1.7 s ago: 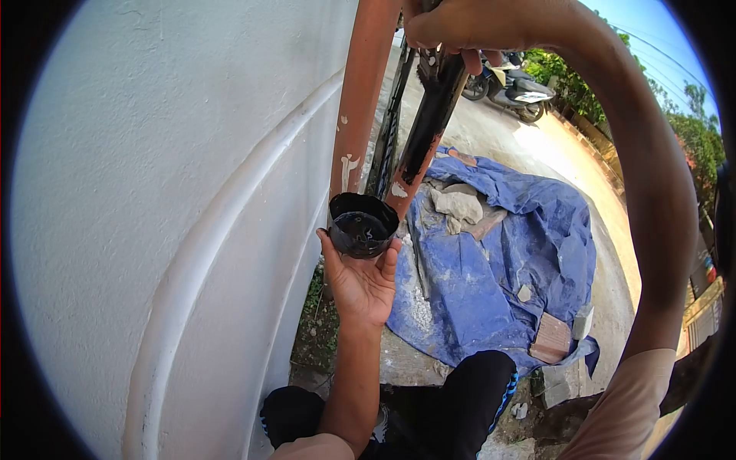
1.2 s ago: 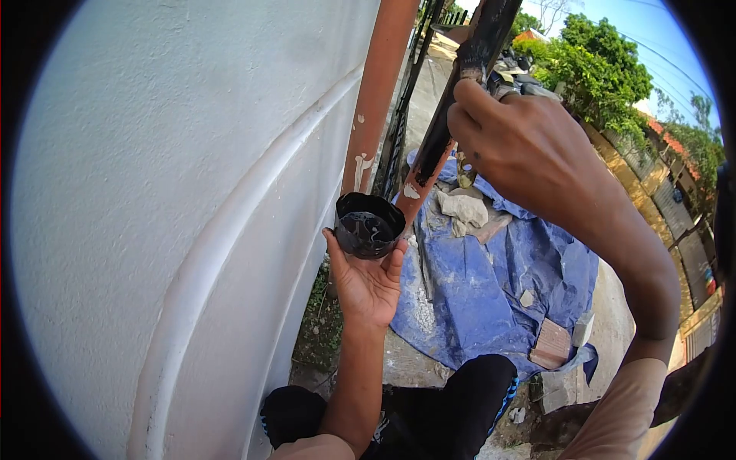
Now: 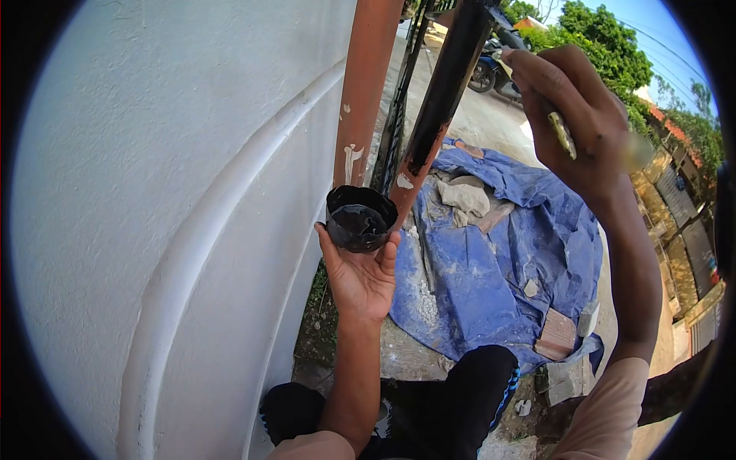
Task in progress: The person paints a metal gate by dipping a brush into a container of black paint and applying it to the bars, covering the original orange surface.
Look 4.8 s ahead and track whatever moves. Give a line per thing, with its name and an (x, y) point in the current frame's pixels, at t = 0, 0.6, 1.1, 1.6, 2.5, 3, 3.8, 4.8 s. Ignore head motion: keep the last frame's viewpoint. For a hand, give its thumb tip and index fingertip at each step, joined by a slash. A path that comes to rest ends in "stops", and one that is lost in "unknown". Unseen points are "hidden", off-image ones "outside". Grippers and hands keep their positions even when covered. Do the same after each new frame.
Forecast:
black paint cup: (360, 219) (400, 234) (428, 257) (426, 242) (448, 291) (425, 327) (429, 313) (439, 312)
paintbrush with dark handle: (531, 78) (528, 186) (492, 215) (496, 213) (482, 160) (529, 147) (453, 226) (441, 201)
left hand: (315, 224)/(365, 212) (362, 245)/(405, 220) (398, 271)/(426, 241) (405, 255)/(431, 231) (434, 301)/(451, 272) (408, 336)/(428, 304) (413, 324)/(432, 296) (431, 317)/(442, 295)
right hand: (523, 85)/(510, 59) (549, 176)/(541, 163) (491, 222)/(486, 214) (500, 218)/(496, 207) (483, 157)/(477, 160) (528, 144)/(525, 135) (460, 230)/(457, 224) (451, 200)/(443, 198)

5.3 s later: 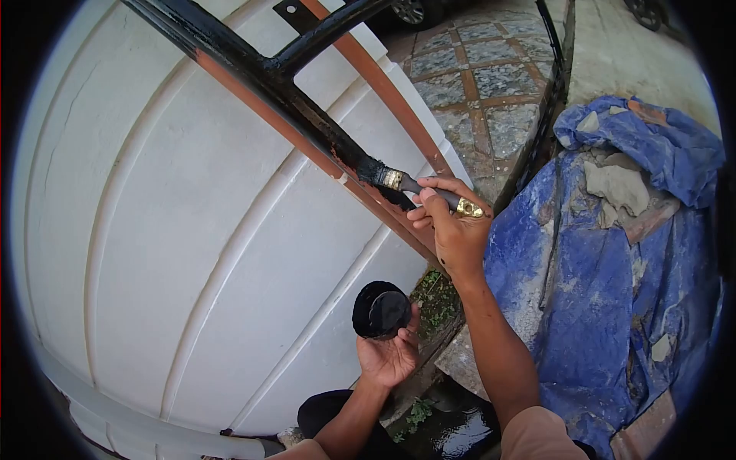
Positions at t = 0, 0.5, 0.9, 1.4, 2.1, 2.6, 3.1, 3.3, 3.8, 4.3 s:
black paint cup: (382, 310) (380, 269) (407, 270) (393, 258) (386, 237) (391, 258) (386, 261) (388, 263) (394, 269) (373, 279)
paintbrush with dark handle: (423, 191) (424, 192) (387, 244) (361, 258) (350, 203) (331, 201) (310, 210) (279, 167) (231, 96) (321, 205)
left hand: (367, 312)/(402, 299) (359, 276)/(387, 253) (376, 277)/(408, 256) (362, 272)/(397, 249) (358, 250)/(392, 229) (364, 271)/(394, 251) (359, 272)/(388, 253) (359, 273)/(390, 255) (365, 278)/(394, 260) (348, 289)/(374, 269)
right hand: (425, 191)/(422, 183) (429, 197)/(428, 181) (382, 246)/(389, 236) (371, 266)/(359, 252) (355, 208)/(345, 195) (337, 208)/(327, 198) (316, 214)/(305, 206) (284, 173)/(275, 162) (235, 105)/(233, 91) (318, 209)/(323, 197)

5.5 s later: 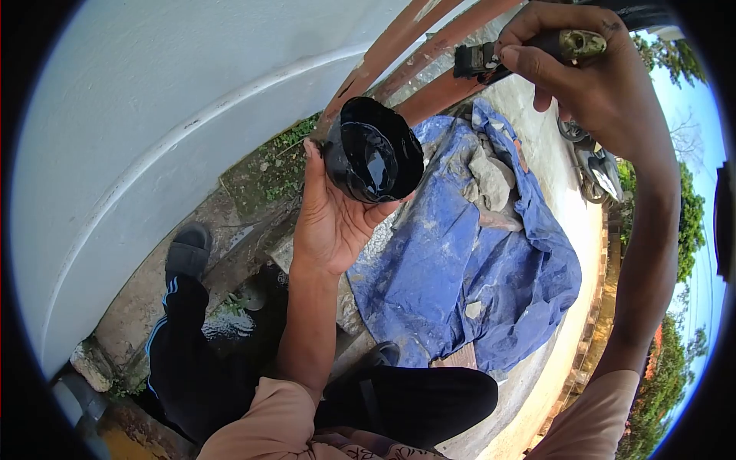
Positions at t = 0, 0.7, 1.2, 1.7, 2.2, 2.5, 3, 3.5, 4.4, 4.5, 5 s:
black paint cup: (373, 149) (378, 155) (371, 166) (362, 178) (402, 201) (449, 212) (427, 236) (424, 233) (448, 238) stops
paintbrush with dark handle: (523, 53) (591, 109) (618, 140) (547, 134) (568, 135) (529, 145) (549, 156) (499, 145) (512, 117) (523, 109) (462, 150)
left hand: (296, 144)/(374, 133) (302, 147)/(380, 138) (301, 155)/(375, 145) (345, 182)/(382, 164) (393, 198)/(421, 178) (440, 210)/(461, 187) (419, 233)/(440, 209) (415, 230)/(437, 207) (443, 251)/(446, 212) (447, 253)/(450, 212) (446, 259)/(449, 215)
right hand: (510, 55)/(513, 53) (591, 115)/(585, 92) (634, 165)/(629, 146) (567, 131)/(554, 128) (573, 152)/(567, 139) (537, 157)/(530, 140) (553, 159)/(551, 146) (508, 159)/(501, 147) (513, 120)/(497, 124) (523, 115)/(507, 117) (471, 157)/(463, 149)

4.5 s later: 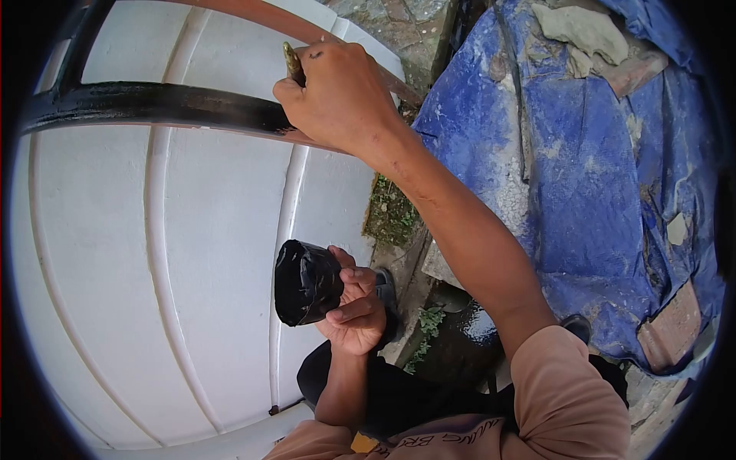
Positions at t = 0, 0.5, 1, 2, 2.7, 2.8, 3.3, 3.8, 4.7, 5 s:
black paint cup: (308, 283) (307, 287) (301, 293) (301, 297) (365, 221) (383, 211) (399, 199) (377, 191) (350, 200) (341, 207)
paintbrush with dark handle: (294, 67) (376, 125) (358, 156) (391, 120) (364, 174) (344, 200) (343, 208) (328, 230) (304, 187) (283, 166)
left hand: (316, 293)/(329, 246) (316, 299)/(328, 250) (298, 294)/(320, 258) (310, 311)/(320, 259) (349, 235)/(375, 196) (350, 224)/(388, 192) (357, 219)/(393, 182) (345, 213)/(377, 176) (329, 223)/(346, 190) (321, 229)/(335, 195)
right hand: (290, 80)/(311, 86) (395, 113)/(384, 115) (364, 158)/(359, 140) (409, 113)/(400, 111) (355, 160)/(364, 128) (334, 195)/(342, 175) (338, 210)/(344, 200) (342, 242)/(321, 231) (322, 191)/(293, 190) (297, 172)/(276, 168)

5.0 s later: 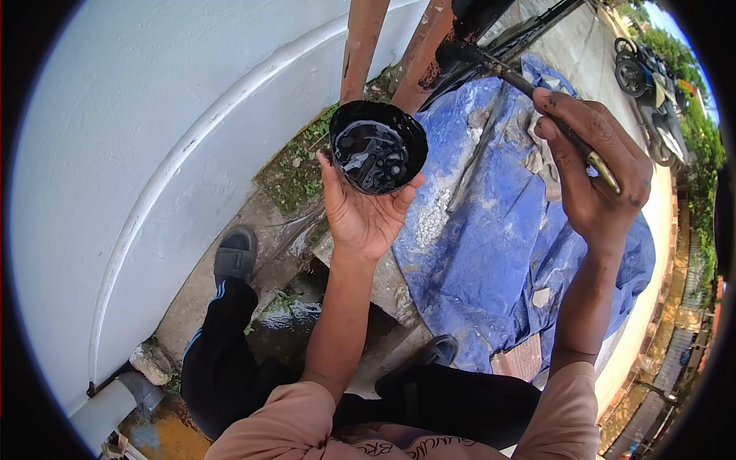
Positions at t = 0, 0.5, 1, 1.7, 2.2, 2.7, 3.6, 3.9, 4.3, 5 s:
black paint cup: (378, 147) (378, 152) (369, 152) (340, 142) (335, 147) (330, 151) (326, 170) (348, 179) (356, 187) (349, 169)
paintbrush with dark handle: (529, 92) (577, 108) (533, 99) hidden (431, 96) (520, 52) (529, 109) (507, 126) (524, 116) (669, 103)
left hand: (309, 156)/(381, 128) (308, 159)/(380, 134) (295, 159)/(371, 130) (274, 158)/(335, 124) unknown
right hand: (548, 122)/(543, 94) (573, 131)/(575, 105) (536, 116)/(534, 86) unknown

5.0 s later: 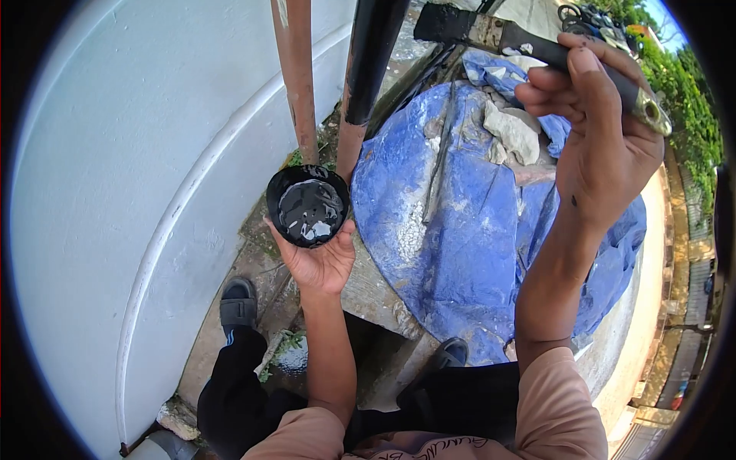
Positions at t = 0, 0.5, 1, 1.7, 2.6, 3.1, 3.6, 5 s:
black paint cup: (308, 206) (269, 189) (272, 154) hidden (271, 144) (253, 156) (241, 157) (242, 158)
paintbrush with dark handle: (546, 53) (292, 75) (254, 77) hidden outside (267, 60) (267, 80) (258, 88)
left hand: (269, 221)/(306, 185) (222, 212)/(262, 175) (225, 168)/(271, 143) unknown
right hand: (574, 55)/(555, 36) (281, 78)/(288, 65) (253, 52)/(281, 56) unknown

